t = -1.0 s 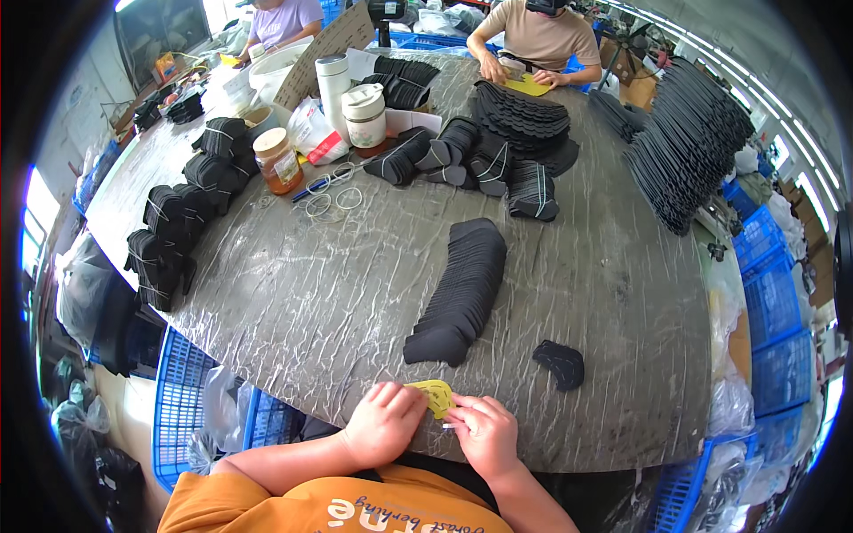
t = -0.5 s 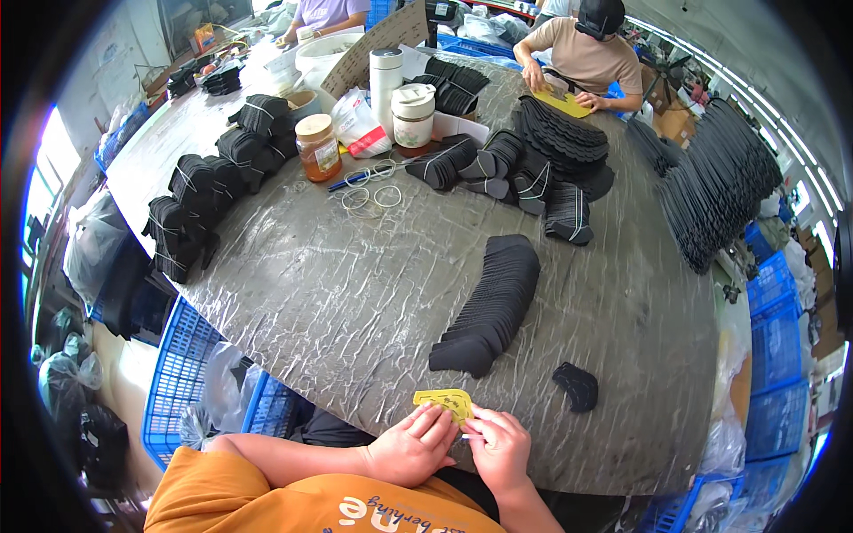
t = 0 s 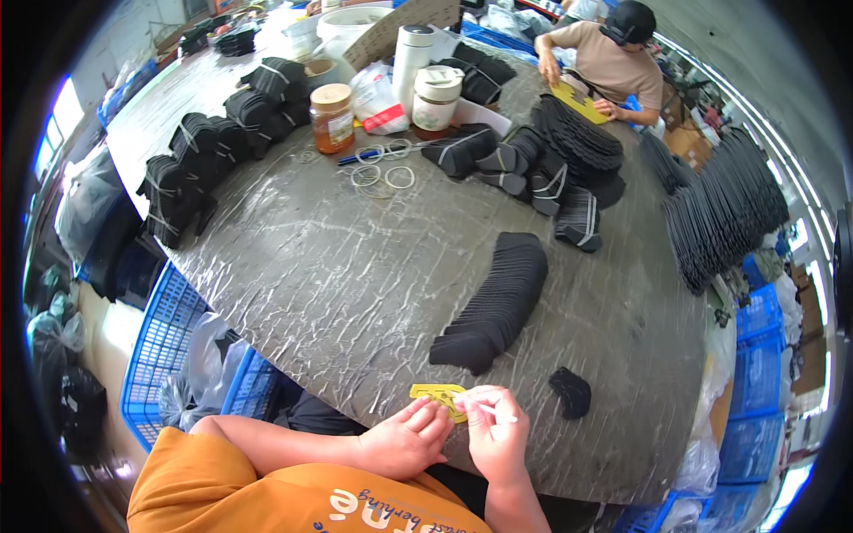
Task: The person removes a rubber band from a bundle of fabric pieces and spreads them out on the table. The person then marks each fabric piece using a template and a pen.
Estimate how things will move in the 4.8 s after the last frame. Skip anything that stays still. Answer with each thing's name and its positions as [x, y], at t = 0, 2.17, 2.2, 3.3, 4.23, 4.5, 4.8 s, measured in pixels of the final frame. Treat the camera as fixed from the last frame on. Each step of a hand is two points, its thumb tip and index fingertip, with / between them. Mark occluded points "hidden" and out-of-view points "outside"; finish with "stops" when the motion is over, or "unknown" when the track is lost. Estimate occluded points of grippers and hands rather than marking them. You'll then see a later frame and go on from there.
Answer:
yellow template: [440, 400] [424, 394] [424, 393] [443, 400] [451, 401] [441, 405] [433, 412]
white marking pen: [488, 409] [444, 400] [445, 399] [488, 400] [472, 427] [493, 413] [473, 397]
left hand: [440, 460]/[449, 421] [442, 461]/[444, 431] [442, 461]/[443, 431] [438, 462]/[448, 423] [431, 435]/[437, 409] [421, 406]/[426, 390] [418, 407]/[412, 396]
right hand: [473, 398]/[473, 400] [435, 400]/[439, 395] [435, 400]/[439, 394] [478, 395]/[484, 393] [464, 424]/[473, 423] [493, 411]/[490, 403] [460, 413]/[465, 400]

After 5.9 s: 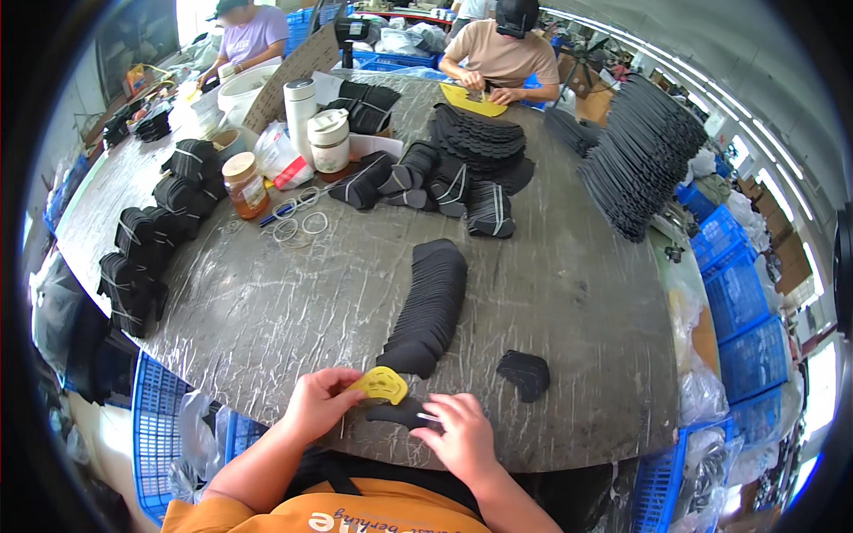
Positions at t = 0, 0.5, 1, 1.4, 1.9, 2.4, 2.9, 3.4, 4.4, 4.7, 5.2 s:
yellow template: [380, 385] [401, 412] [399, 411] [394, 411] [391, 409] [390, 409] [394, 410] stops
white marking pen: [429, 417] [416, 439] [417, 438] [425, 432] [426, 412] [416, 412] [422, 415] [430, 417] [419, 398] [432, 396] [448, 414]
left hand: [359, 389]/[358, 370] [387, 424]/[390, 403] [390, 442]/[395, 420] [408, 467]/[407, 431] stops
right hand: [417, 432]/[429, 406] [422, 431]/[422, 422] [427, 435]/[423, 427] [426, 431]/[421, 420] [413, 406]/[414, 405] [405, 413]/[411, 409] [412, 413]/[416, 411] [419, 414]/[423, 411] [412, 398]/[416, 396] [424, 394]/[428, 395] [435, 413]/[441, 411]

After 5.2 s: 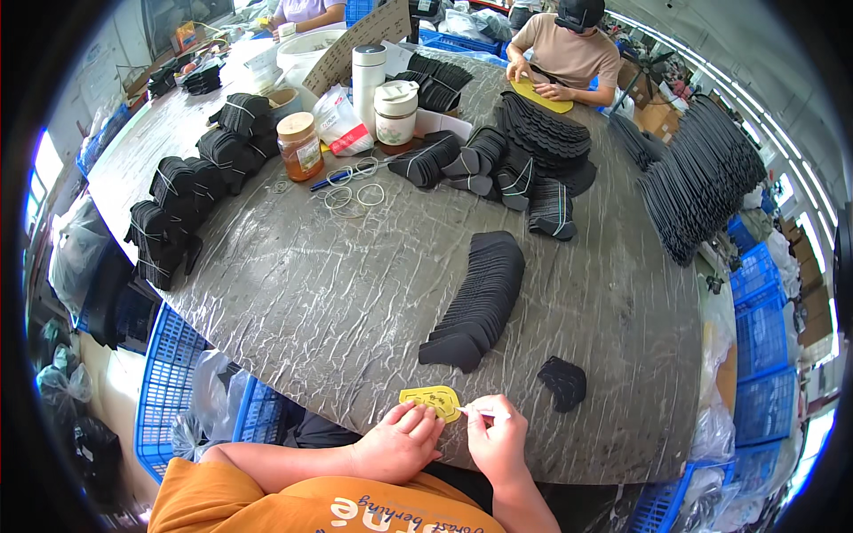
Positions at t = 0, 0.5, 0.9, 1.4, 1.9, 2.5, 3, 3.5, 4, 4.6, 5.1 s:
yellow template: [432, 401] [439, 401] [432, 408] [429, 393] [396, 356] [433, 402] [425, 398] [429, 400] [419, 395] [425, 397] [428, 400]
white marking pen: [482, 412] [467, 423] [471, 399] [560, 376] [451, 360] [441, 428] [441, 433] [506, 411] [445, 401] [456, 408] [464, 411]
black fabric piece: hidden hidden [440, 397] [560, 375] [561, 383] stops
left hand: [435, 458]/[441, 423] [432, 440]/[437, 409] [416, 411]/[413, 398] [413, 405]/[405, 395] [385, 375]/[377, 353] [417, 413]/[428, 389] [423, 440]/[435, 420] [437, 463]/[436, 422] stops
right hand: [470, 409]/[476, 407] [460, 424]/[466, 420] [463, 409]/[460, 389] [542, 391]/[560, 371] [450, 379]/[463, 357] [449, 426]/[453, 413] [449, 427]/[450, 417] [498, 396]/[497, 396] [433, 401]/[437, 396] [446, 404]/[452, 401] [454, 409]/[462, 403]

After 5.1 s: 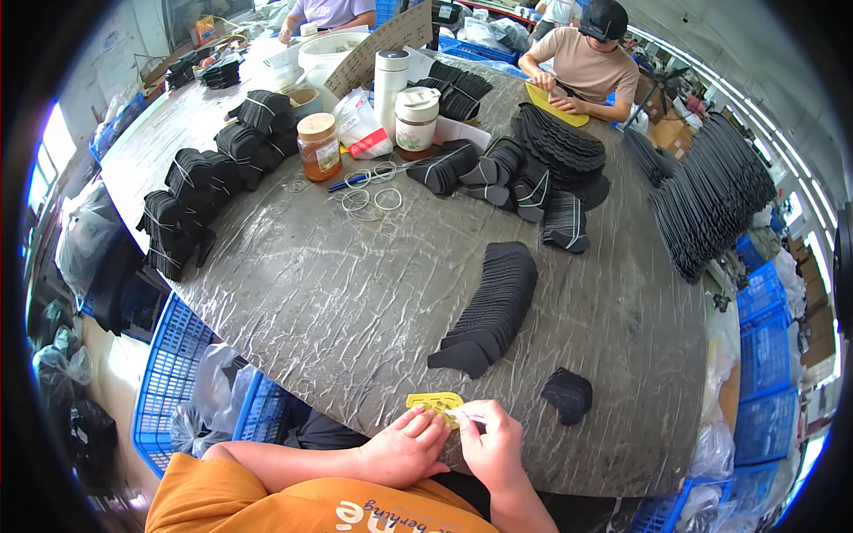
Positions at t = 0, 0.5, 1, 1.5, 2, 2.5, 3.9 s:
yellow template: [436, 405] [419, 401] [433, 405] [429, 402] [419, 401] [420, 401] [439, 407]
white marking pen: [472, 417] [443, 402] [462, 397] [458, 400] [441, 404] [440, 406] [485, 427]
right hand: [462, 415]/[470, 409] [433, 402]/[436, 399] [457, 395]/[463, 393] [451, 400]/[457, 397] [432, 404]/[435, 400] [431, 403]/[434, 399] [475, 426]/[484, 422]

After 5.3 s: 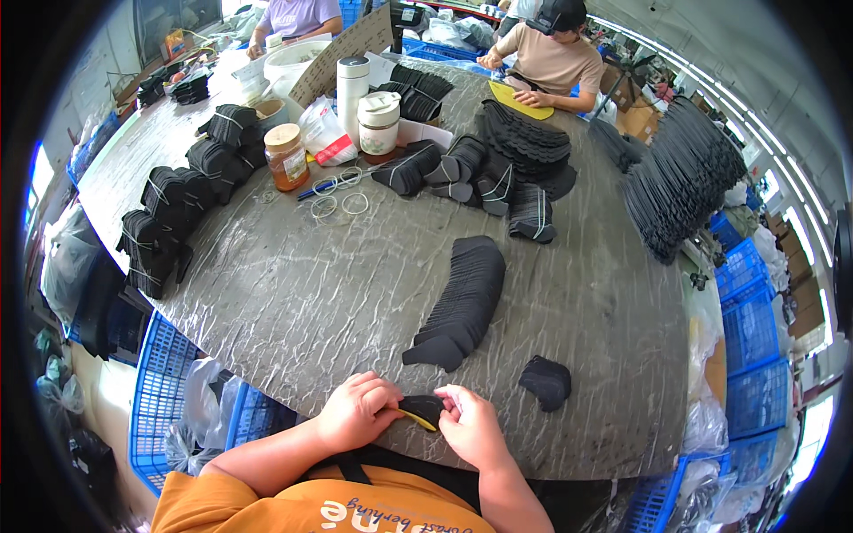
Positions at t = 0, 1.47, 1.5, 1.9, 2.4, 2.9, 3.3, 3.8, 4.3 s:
yellow template: [417, 418] [413, 407] [413, 407] [414, 408] [407, 406] [406, 408] [402, 403] [404, 404] [410, 407]
white marking pen: [452, 398] [425, 428] [426, 428] [425, 433] [457, 406] [439, 401] [425, 403] [430, 409] [440, 410]
black fabric piece: [422, 406] [539, 384] stops
left hand: [398, 415]/[391, 407] [398, 417]/[403, 395] [398, 419]/[403, 396] [398, 420]/[404, 397] [414, 460]/[416, 427] stops
right hand: [444, 412]/[441, 394] [426, 430]/[431, 417] [426, 431]/[431, 418] [432, 430]/[429, 420] [455, 402]/[457, 395] [428, 400]/[431, 399] [417, 406]/[420, 401] [421, 407]/[427, 403] [434, 414]/[438, 410]

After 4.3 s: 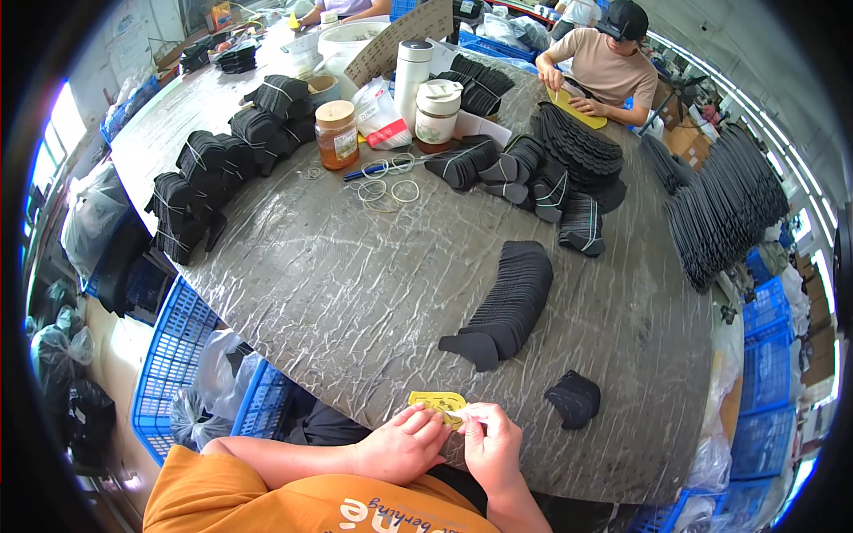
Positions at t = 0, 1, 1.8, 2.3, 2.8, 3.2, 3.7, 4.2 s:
yellow template: [439, 406] [426, 400] [440, 407] [440, 408] [441, 406] [450, 408] [432, 422] [411, 366]
white marking pen: [471, 414] [449, 405] [478, 401] [487, 412] [480, 432] [475, 430] [498, 415] [472, 359]
black fabric piece: hidden hidden hidden hidden hidden hidden [468, 411] [571, 400]
left hand: [440, 463]/[449, 428] [444, 464]/[446, 435] [442, 465]/[449, 428] [441, 465]/[449, 428] [440, 464]/[446, 427] [429, 413]/[443, 391] [411, 410]/[409, 405] [399, 385]/[389, 362]
right hand: [464, 417]/[469, 414] [441, 404]/[445, 397] [476, 399]/[482, 396] [484, 409]/[490, 406] [475, 433]/[484, 430] [473, 429]/[481, 427] [491, 422]/[490, 403] [462, 373]/[481, 352]

